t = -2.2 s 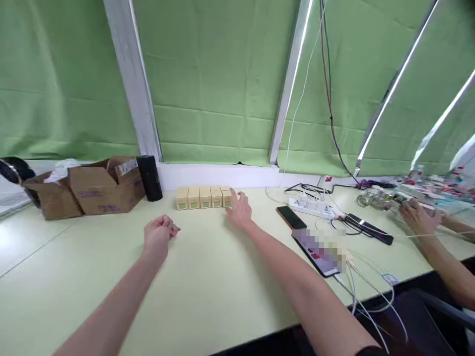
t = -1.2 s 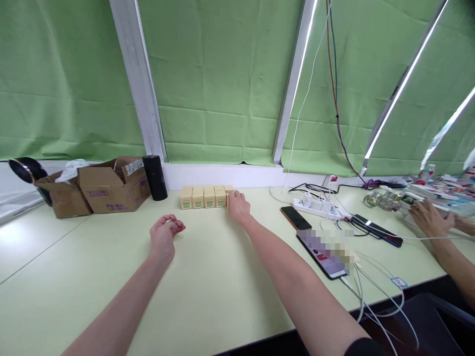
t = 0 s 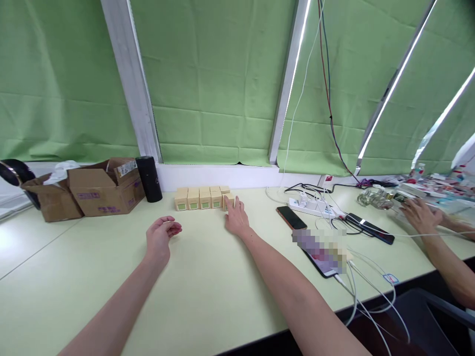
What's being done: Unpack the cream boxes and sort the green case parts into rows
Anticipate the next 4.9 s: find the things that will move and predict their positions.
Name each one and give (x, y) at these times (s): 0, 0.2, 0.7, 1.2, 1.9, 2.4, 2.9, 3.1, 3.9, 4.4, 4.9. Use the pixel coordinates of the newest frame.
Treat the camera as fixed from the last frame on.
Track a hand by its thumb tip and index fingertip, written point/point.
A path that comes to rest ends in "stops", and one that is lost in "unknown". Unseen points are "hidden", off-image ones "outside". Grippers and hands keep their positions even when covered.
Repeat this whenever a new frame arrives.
small cream box with green label: (226, 201) (226, 201) (225, 203) (226, 203) (228, 207) (213, 233) stops
left hand: (175, 223)/(172, 221) (175, 223)/(173, 221) (176, 223)/(173, 221) (176, 223)/(173, 221) (176, 224)/(174, 222) (190, 224)/(190, 222) (200, 243)/(204, 224) (200, 248)/(206, 225) (192, 244)/(201, 231) (193, 241)/(200, 234) (208, 243)/(205, 222)
right hand: (228, 216)/(227, 196) (227, 216)/(228, 197) (230, 216)/(228, 201) (231, 217)/(228, 200) (230, 211)/(233, 201) (217, 241)/(218, 223) (220, 240)/(221, 223) (222, 239)/(221, 224) (230, 231)/(226, 222) (228, 231)/(227, 219) (220, 237)/(220, 219)

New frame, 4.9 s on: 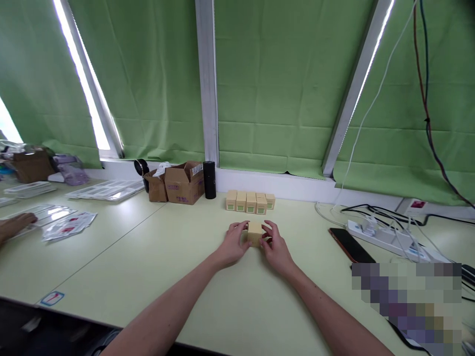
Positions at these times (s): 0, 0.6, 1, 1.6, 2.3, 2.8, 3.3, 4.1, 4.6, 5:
left hand: (251, 243)/(250, 223) (256, 242)/(251, 229) (253, 237)/(252, 222) (255, 233)/(257, 230) (257, 240)/(260, 232) (258, 242)/(260, 231) (257, 246)/(257, 230) (256, 245)/(260, 223) stops
right hand: (263, 241)/(264, 223) (265, 238)/(268, 221) (266, 235)/(271, 220) (265, 240)/(266, 222) (265, 242)/(266, 224) (264, 240)/(265, 224) (273, 233)/(273, 221) (271, 238)/(259, 226) (273, 232)/(267, 225) (272, 234)/(265, 231)

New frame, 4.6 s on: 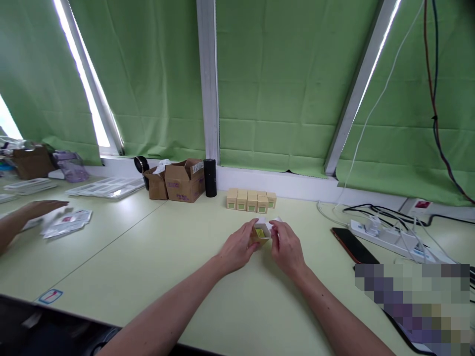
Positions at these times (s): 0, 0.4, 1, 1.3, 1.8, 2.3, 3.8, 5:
small cream box with green label: (260, 231) (260, 232) (262, 236) (261, 232) (259, 229) (255, 222) (258, 226) (262, 224)
green and white case: (260, 232) (260, 233) (265, 238) (266, 232) (273, 228) (291, 223) (294, 229) (294, 229)
clear plastic shell: hidden hidden hidden hidden (272, 232) (290, 228) (295, 234) (295, 234)
left hand: (257, 244)/(260, 221) (256, 245)/(260, 221) (259, 245)/(267, 224) (256, 243)/(264, 222) (253, 238)/(261, 218) (249, 232)/(252, 210) (251, 223)/(257, 220) (259, 237)/(258, 219)
right hand: (275, 231)/(268, 224) (273, 233)/(266, 230) (268, 236)/(266, 239) (270, 229)/(269, 232) (279, 219)/(279, 225) (296, 215)/(297, 219) (264, 231)/(258, 230) (265, 231)/(265, 225)

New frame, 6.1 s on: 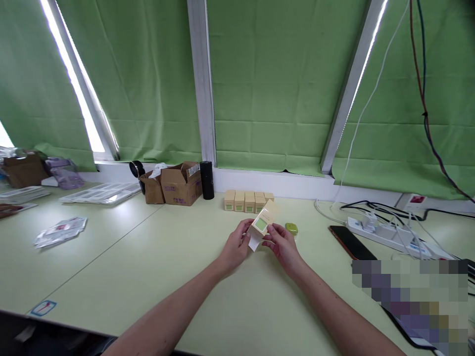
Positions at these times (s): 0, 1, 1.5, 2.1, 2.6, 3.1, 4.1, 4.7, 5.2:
small cream box with green label: (261, 224) (261, 224) (262, 225) (262, 226) (261, 230) (261, 230) (206, 216) (209, 216) (211, 216)
left hand: (254, 233)/(256, 222) (261, 240)/(254, 221) (253, 232)/(257, 228) (256, 233)/(256, 231) (244, 227)/(252, 224) (242, 228)/(253, 227) (202, 216)/(200, 222) (203, 215)/(199, 221) (202, 210)/(200, 207)
right hand: (268, 225)/(268, 226) (265, 226)/(260, 225) (266, 227)/(263, 225) (264, 228)/(262, 225) (259, 238)/(261, 229) (262, 235)/(259, 229) (257, 241)/(260, 234) (265, 233)/(267, 228) (291, 231)/(296, 218)

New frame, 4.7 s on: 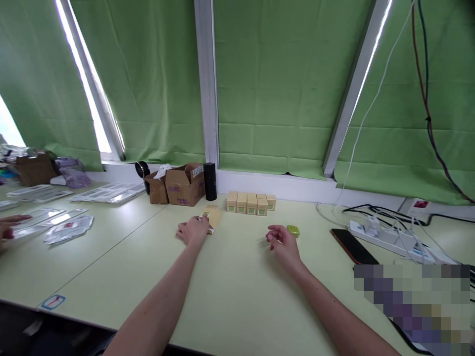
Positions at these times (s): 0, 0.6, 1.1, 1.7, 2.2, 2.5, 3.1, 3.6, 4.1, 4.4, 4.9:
green and white case: (293, 230) (292, 231) (285, 230) (274, 229) (270, 227) (265, 232) (259, 234) (258, 238) (255, 235) (249, 226) (245, 226)
clear plastic shell: (295, 235) (290, 236) (284, 235) (274, 232) (272, 230) (269, 234) (261, 238) (260, 243) (261, 242) (266, 234) (295, 226)
left hand: (206, 216)/(202, 221) (205, 211)/(203, 208) (240, 229)/(245, 222) (245, 229)/(250, 225) (260, 226)/(262, 220) (257, 232)/(259, 228) (253, 230)/(255, 230) (251, 232)/(254, 233) (251, 228)/(250, 232) (246, 219)/(241, 224) (241, 219)/(238, 225)
right hand: (267, 235)/(269, 229) (293, 233)/(298, 220) unknown

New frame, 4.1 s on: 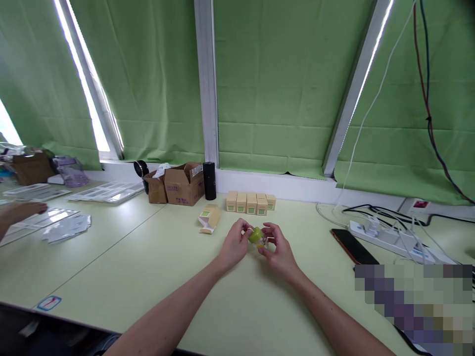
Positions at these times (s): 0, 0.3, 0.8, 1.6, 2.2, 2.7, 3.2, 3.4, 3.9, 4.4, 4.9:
green and white case: (255, 235) (249, 226) (244, 226) (250, 229) (256, 238) (269, 227) (270, 229) (266, 230) (261, 235) stops
clear plastic shell: (260, 242) (266, 234) (295, 226) stops
left hand: (250, 228)/(250, 232) (245, 219)/(241, 224) (241, 219)/(238, 225) (246, 232)/(243, 230) (253, 234)/(249, 236) (250, 228)/(249, 231) (251, 223)/(248, 227) (252, 225)/(249, 225) (261, 237)/(261, 227) (260, 239)/(264, 233) (258, 235)/(263, 233)
right hand: (260, 248)/(263, 226) (266, 242)/(268, 225) (295, 229)/(295, 227) (288, 230)/(281, 221) (264, 243)/(256, 234) (275, 227)/(271, 229) (273, 228)/(271, 228) (267, 231)/(269, 228) (264, 240)/(261, 232) stops

